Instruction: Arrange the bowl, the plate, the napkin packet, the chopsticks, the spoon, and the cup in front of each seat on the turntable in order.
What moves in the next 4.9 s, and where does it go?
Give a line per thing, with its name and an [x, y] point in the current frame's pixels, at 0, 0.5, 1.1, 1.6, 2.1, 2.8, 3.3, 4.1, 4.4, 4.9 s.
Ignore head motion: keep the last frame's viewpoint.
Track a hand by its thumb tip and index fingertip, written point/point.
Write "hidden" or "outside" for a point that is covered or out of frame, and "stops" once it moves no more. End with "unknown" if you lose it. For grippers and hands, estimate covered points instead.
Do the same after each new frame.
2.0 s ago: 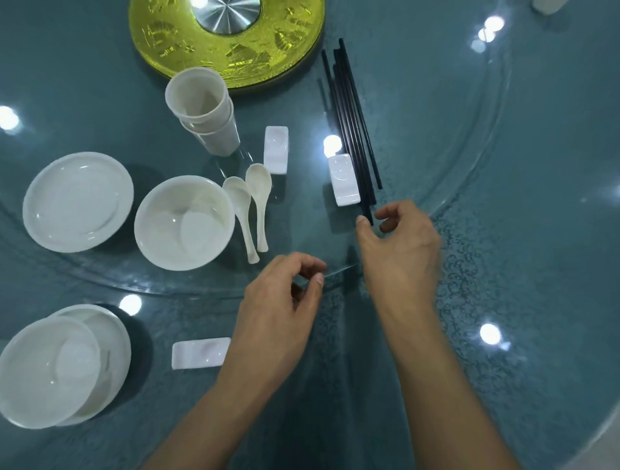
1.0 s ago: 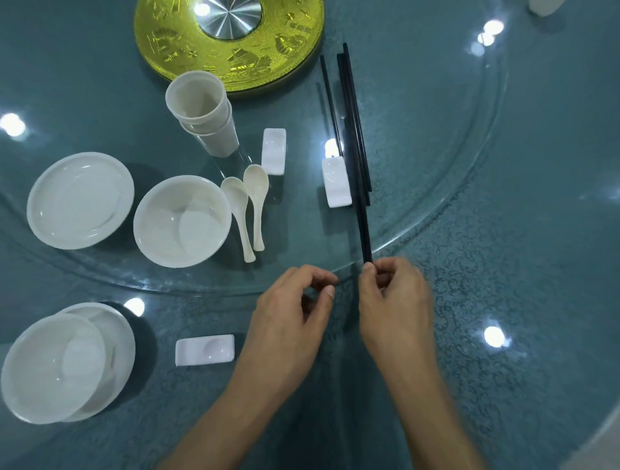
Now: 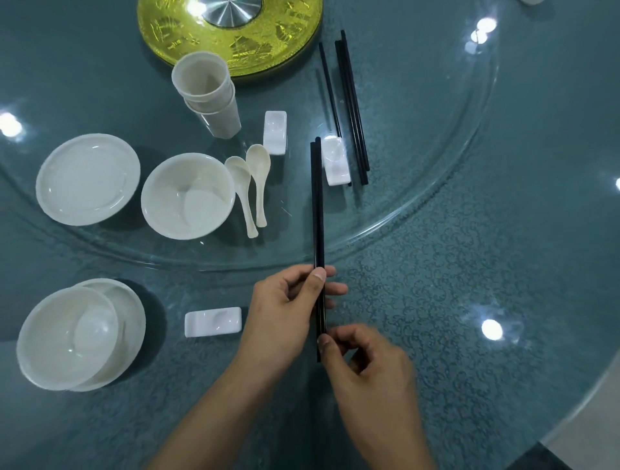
pair of black chopsticks: [319, 250] [318, 286] [290, 346] [264, 364] [233, 359] [187, 375] [180, 382] [181, 452] stops
left hand: [319, 270]/[333, 272] [307, 304]/[316, 310] [279, 340]/[284, 339] [252, 351]/[263, 335] [214, 371]/[228, 369] [193, 378]/[201, 362] [183, 380]/[191, 364] [175, 364]/[182, 350] [196, 327]/[206, 313] [233, 277]/[242, 264]
right hand: [320, 342]/[322, 348] [334, 320]/[331, 292] [309, 349]/[311, 337] [284, 363]/[285, 356] [248, 360]/[252, 355] [202, 370]/[206, 370] [193, 379]/[203, 374] [215, 343]/[220, 349] [243, 303]/[247, 310] [264, 246]/[267, 254]

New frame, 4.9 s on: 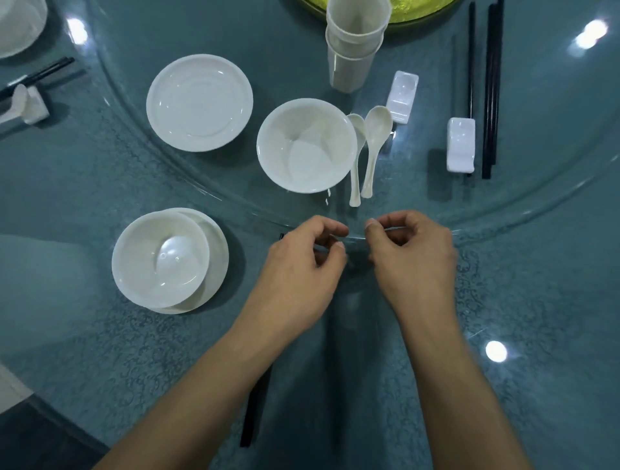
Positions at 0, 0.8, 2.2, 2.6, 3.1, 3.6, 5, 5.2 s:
white soup spoon: [374, 145] [376, 143] [387, 170] [371, 193] [354, 237] [315, 284] [306, 294] [306, 294]
left hand: [338, 242]/[350, 231] [350, 220]/[361, 210] [361, 245]/[367, 209] [349, 251]/[362, 223] [329, 299]/[344, 268] [296, 347]/[311, 317] [295, 334]/[306, 307] [308, 314]/[322, 292]
right hand: [373, 217]/[376, 227] [374, 173]/[374, 183] [393, 206]/[384, 211] [373, 232]/[369, 238] [344, 281]/[345, 287] [309, 330]/[310, 334] [327, 303]/[331, 315] [338, 276]/[340, 289]

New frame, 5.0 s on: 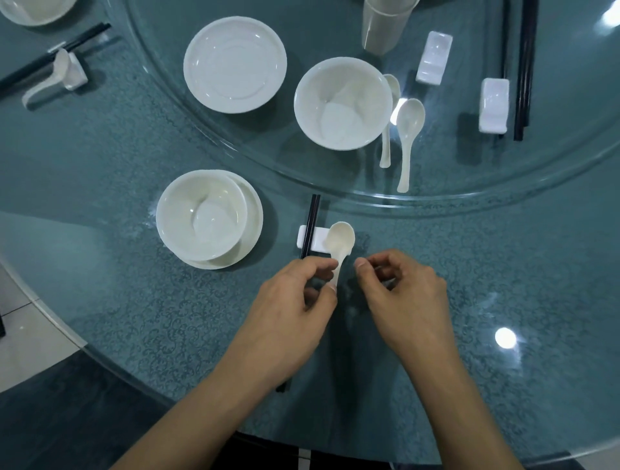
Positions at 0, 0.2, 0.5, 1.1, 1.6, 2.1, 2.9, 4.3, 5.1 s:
white cup: outside outside outside outside outside outside outside [237, 10] [131, 99]
left hand: [332, 283]/[341, 259] [345, 263]/[358, 244] [366, 218]/[381, 202] [394, 55]/[405, 35] [402, 4]/outside [394, 10]/outside outside [251, 30]/outside [116, 132]/[97, 91]
right hand: [360, 258]/[363, 270] [372, 230]/[374, 243] [395, 175]/[396, 191] [431, 33]/[429, 58] outside outside outside outside [152, 71]/[138, 79]

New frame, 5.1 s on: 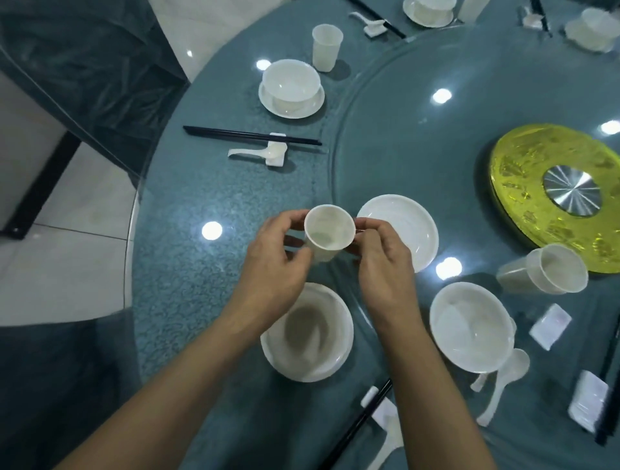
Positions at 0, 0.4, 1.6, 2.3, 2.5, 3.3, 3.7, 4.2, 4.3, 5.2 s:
white cup: [328, 232] [295, 239] [289, 244] stops
glass turntable with gold centre: [573, 191] [573, 191] [573, 191] [573, 191] [573, 191] [583, 198] [597, 210] [595, 245] [603, 253] outside
left hand: [303, 246]/[313, 215] [263, 247]/[280, 222] [302, 251]/[319, 224] [385, 334]/[392, 308] [393, 347]/[399, 316] [408, 386]/[420, 369] [438, 431]/[457, 412] [453, 460]/[485, 431] [458, 465]/[491, 435] outside/[506, 465]
right hand: [363, 235]/[345, 226] [326, 243]/[309, 235] [358, 261]/[348, 245] [399, 343]/[397, 314] [410, 364]/[406, 336] [434, 410]/[430, 380] [457, 447]/[473, 416] outside/[521, 457] outside/[524, 462] outside

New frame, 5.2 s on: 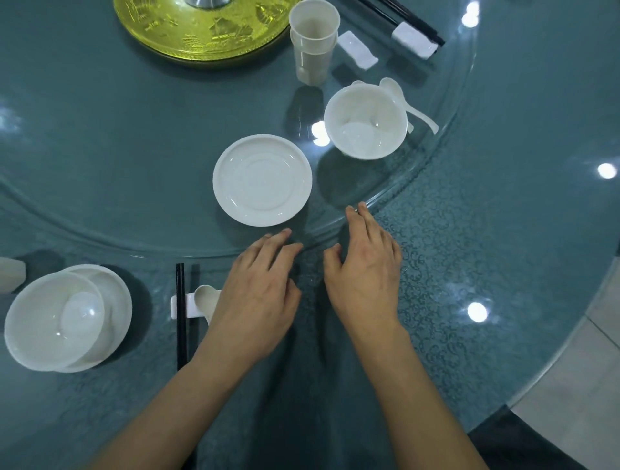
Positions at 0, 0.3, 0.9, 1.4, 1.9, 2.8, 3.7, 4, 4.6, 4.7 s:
glass turntable with gold centre: [207, 3] outside stops
left hand: [287, 284]/[295, 248] [294, 282]/[303, 246] [390, 407]/[392, 353] outside unknown
right hand: [338, 249]/[352, 212] [348, 244]/[362, 207] [471, 402]/[484, 351] outside unknown

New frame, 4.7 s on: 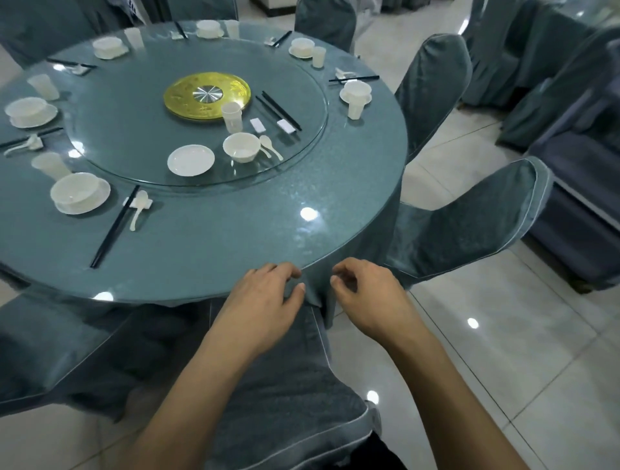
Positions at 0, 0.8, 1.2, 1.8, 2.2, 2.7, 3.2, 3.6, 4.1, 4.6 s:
left hand: [302, 282]/[298, 271] [435, 252]/[411, 252] [410, 221]/[394, 218] [343, 172]/[331, 174] [313, 148]/[303, 151] [298, 131]/[289, 137] [276, 140]/[268, 143] [262, 158]/[250, 156] [261, 168]/[247, 166] [267, 170]/[252, 164]
right hand: [334, 275]/[335, 269] [434, 239]/[423, 235] [420, 215]/[411, 212] [352, 166]/[346, 167] [321, 141]/[316, 143] [303, 119]/[299, 123] [287, 127]/[287, 132] [275, 136]/[277, 141] [262, 136]/[268, 142] [258, 141]/[266, 143]

